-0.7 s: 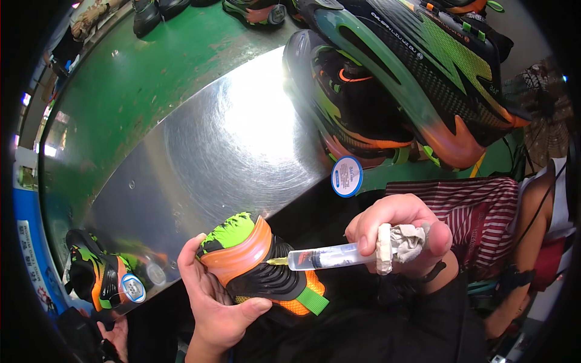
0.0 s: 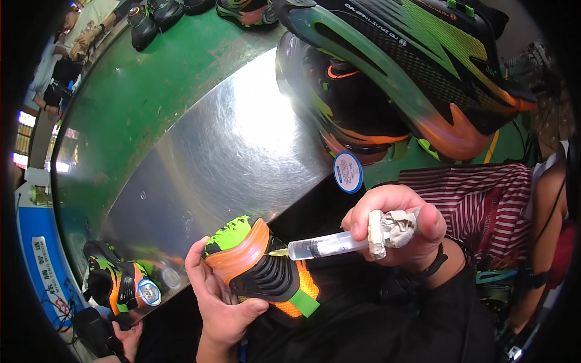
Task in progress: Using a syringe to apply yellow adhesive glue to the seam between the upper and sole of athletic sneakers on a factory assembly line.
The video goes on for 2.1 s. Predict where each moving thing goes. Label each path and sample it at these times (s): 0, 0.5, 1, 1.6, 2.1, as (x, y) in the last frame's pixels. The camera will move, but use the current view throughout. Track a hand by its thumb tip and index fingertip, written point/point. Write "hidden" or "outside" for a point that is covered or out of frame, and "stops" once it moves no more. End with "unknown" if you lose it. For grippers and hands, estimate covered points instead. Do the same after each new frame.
black, green and orange sneaker: (261, 268) (264, 260) (219, 278) (196, 305) (199, 303)
glue syringe with taped plunger: (345, 242) (383, 207) (276, 254) (219, 290) (288, 192)
left hand: (268, 305)/(207, 234) (271, 294)/(194, 226) (213, 292)/(183, 222) (215, 326)/(169, 245) (203, 332)/(153, 252)
right hand: (451, 210)/(350, 228) (434, 314)/(407, 228) (294, 327)/(280, 281) (274, 356)/(229, 322) (302, 246)/(286, 191)

